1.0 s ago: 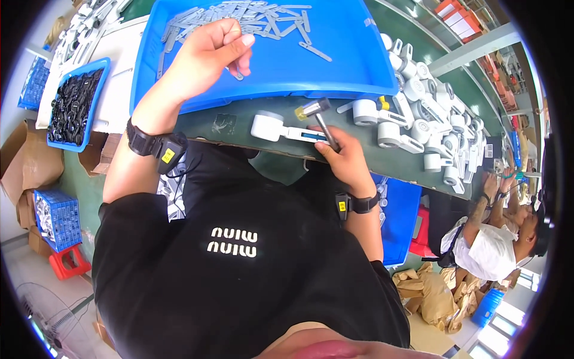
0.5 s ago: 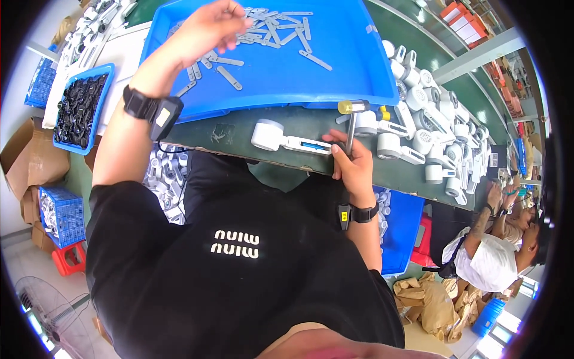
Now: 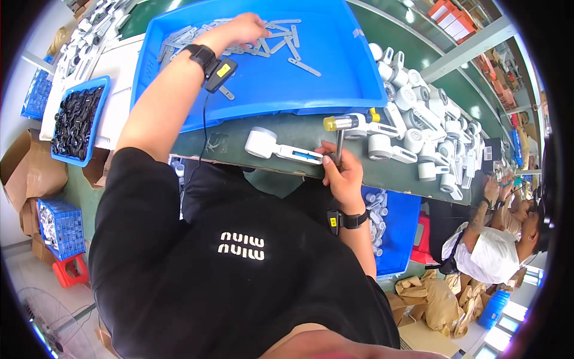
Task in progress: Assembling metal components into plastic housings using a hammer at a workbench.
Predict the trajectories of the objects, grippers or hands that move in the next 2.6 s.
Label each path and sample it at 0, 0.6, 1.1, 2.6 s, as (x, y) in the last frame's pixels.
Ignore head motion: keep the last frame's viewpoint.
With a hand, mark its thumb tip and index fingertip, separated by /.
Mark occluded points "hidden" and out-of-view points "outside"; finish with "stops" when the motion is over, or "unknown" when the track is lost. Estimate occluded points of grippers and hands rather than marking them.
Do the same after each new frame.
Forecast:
left hand: (270, 35)/(263, 27) (247, 42)/(264, 32) (247, 19)/(255, 18) (284, 158)/(284, 148)

